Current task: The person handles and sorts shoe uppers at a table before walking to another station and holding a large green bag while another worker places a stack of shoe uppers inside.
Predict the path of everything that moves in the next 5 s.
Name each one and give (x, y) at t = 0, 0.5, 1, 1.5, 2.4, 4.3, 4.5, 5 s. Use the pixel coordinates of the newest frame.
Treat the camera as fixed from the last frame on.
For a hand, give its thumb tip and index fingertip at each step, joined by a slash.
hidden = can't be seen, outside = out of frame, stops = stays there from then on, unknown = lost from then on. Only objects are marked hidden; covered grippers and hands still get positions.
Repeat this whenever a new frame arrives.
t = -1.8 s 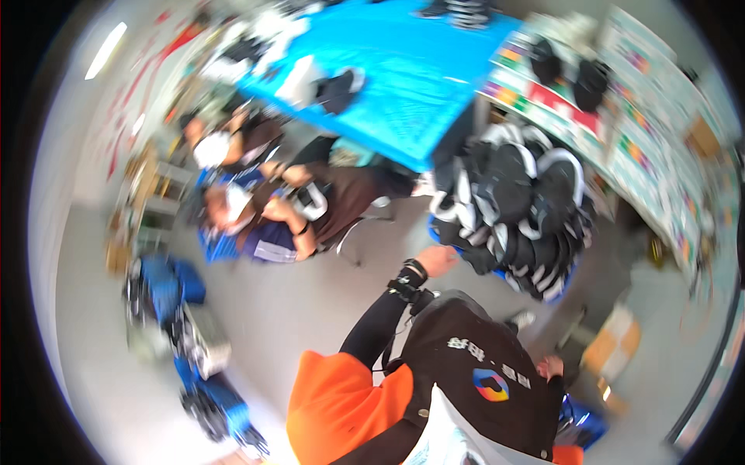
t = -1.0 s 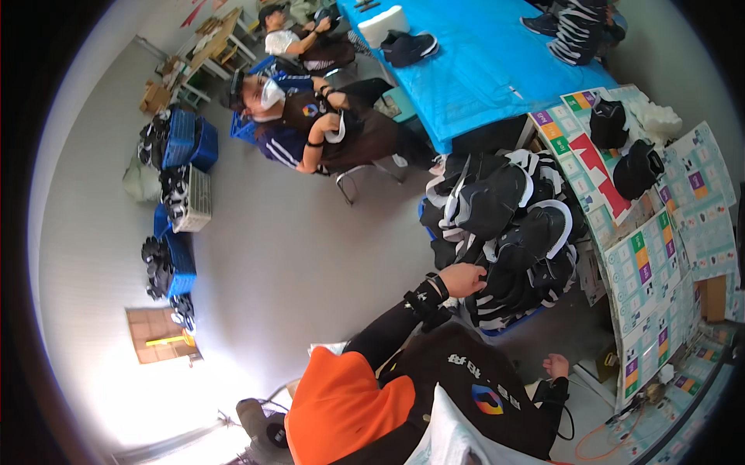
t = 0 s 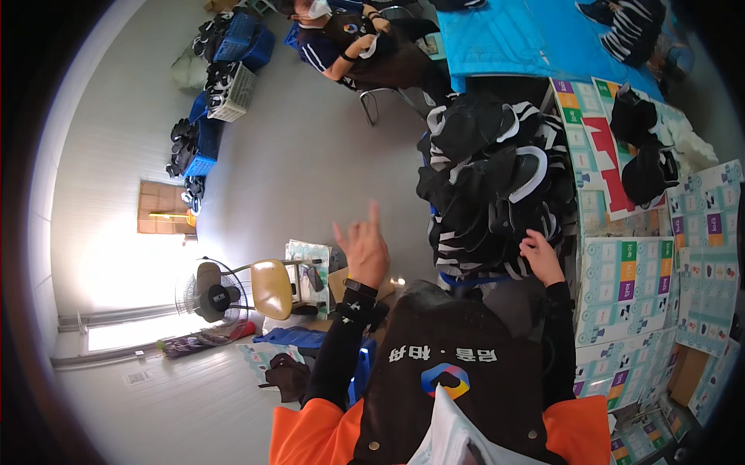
left hand: (380, 237)/(372, 204) (409, 281)/(405, 270) (426, 283)/(422, 273) (434, 344)/(431, 340) (436, 293)/(431, 293) (440, 314)/(442, 319) stops
right hand: (523, 246)/(528, 231) (541, 275)/(541, 269) (550, 251)/(549, 248) (573, 272)/(583, 262) (574, 268)/(584, 262) (576, 259)/(587, 252) stops

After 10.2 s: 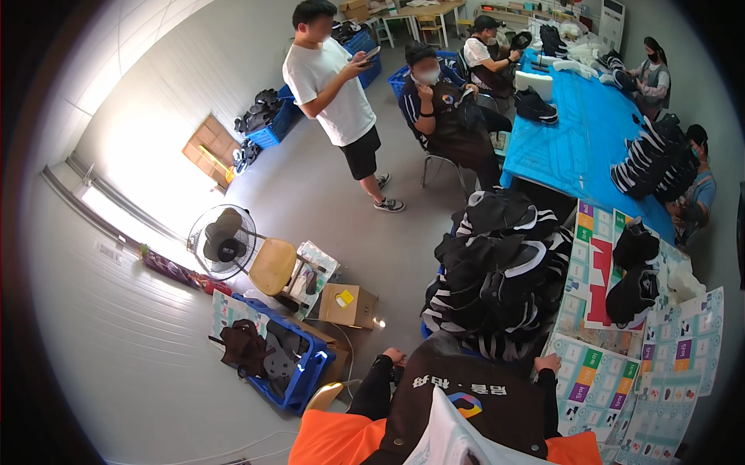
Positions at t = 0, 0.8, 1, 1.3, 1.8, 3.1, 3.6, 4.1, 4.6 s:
right hand: (539, 361)/(552, 358) (539, 361)/(553, 357) (539, 360)/(553, 357) (539, 361)/(552, 358) (539, 361)/(552, 357) (545, 340)/(563, 326) (542, 346)/(560, 337) (535, 358)/(549, 353) (535, 358)/(550, 352)

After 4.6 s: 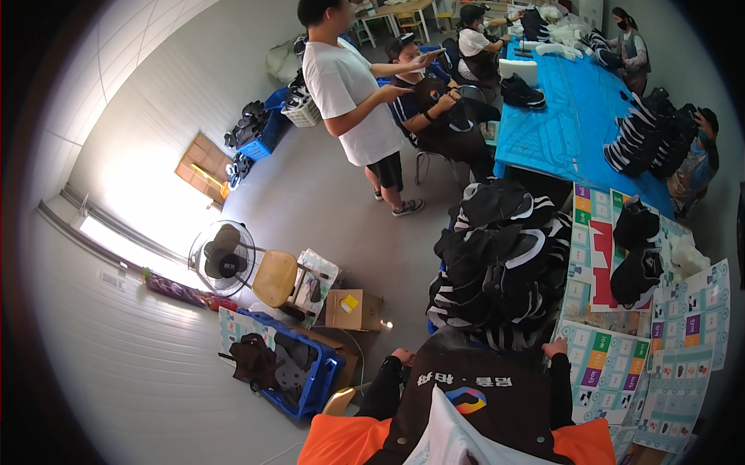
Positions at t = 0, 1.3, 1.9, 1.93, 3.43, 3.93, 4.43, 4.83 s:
left hand: (414, 353)/(413, 356) (414, 355)/(412, 358) (415, 342)/(412, 346) (416, 341)/(413, 346) (480, 330)/(481, 328) (534, 346)/(535, 344) (544, 346)/(545, 345) (566, 349)/(571, 344)
right hand: (544, 347)/(559, 340) (543, 346)/(558, 338) (539, 352)/(557, 344) (538, 352)/(557, 344) (566, 343)/(569, 355) (560, 344)/(563, 353) (553, 348)/(552, 349) (584, 355)/(588, 359)

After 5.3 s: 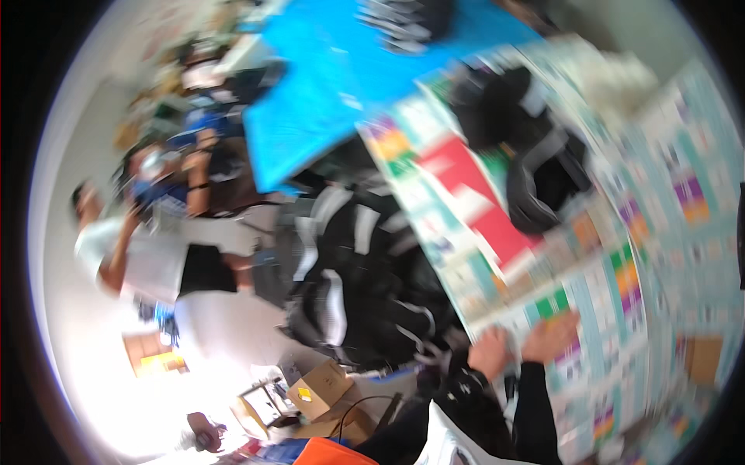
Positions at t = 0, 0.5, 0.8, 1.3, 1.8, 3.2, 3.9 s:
left hand: (510, 354)/(503, 335) (507, 348)/(501, 325) (504, 345)/(498, 322) (502, 338)/(497, 321) (502, 341)/(498, 320) (345, 455)/(302, 415) (204, 453)/(158, 419)
right hand: (546, 318)/(571, 309) (545, 313)/(566, 302) (538, 309)/(560, 296) (540, 309)/(561, 298) stops

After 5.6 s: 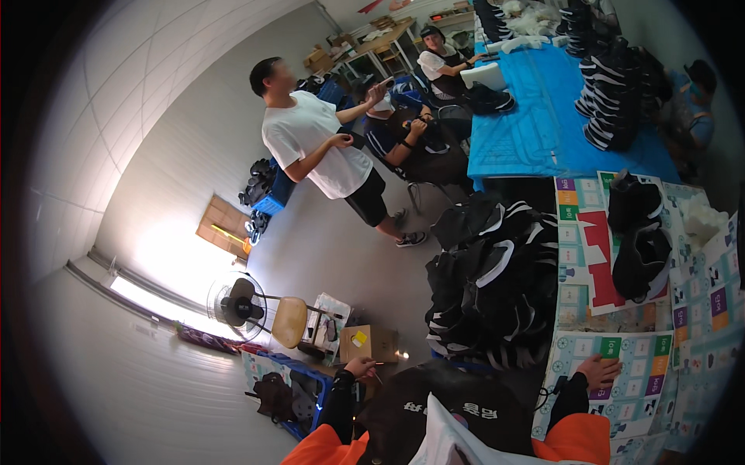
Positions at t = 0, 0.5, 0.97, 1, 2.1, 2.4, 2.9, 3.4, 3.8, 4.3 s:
small thin metal hand tool: (377, 364) (377, 363) (385, 364) (385, 364) (392, 352) (391, 355) hidden hidden hidden (377, 314)
left hand: (375, 361)/(376, 362) (373, 360)/(375, 362) (378, 358)/(380, 359) (379, 359)/(380, 360) (389, 352)/(390, 354) (387, 351)/(389, 352) (409, 336)/(408, 331) (431, 331)/(432, 320) (400, 329)/(398, 320) (375, 318)/(375, 310)

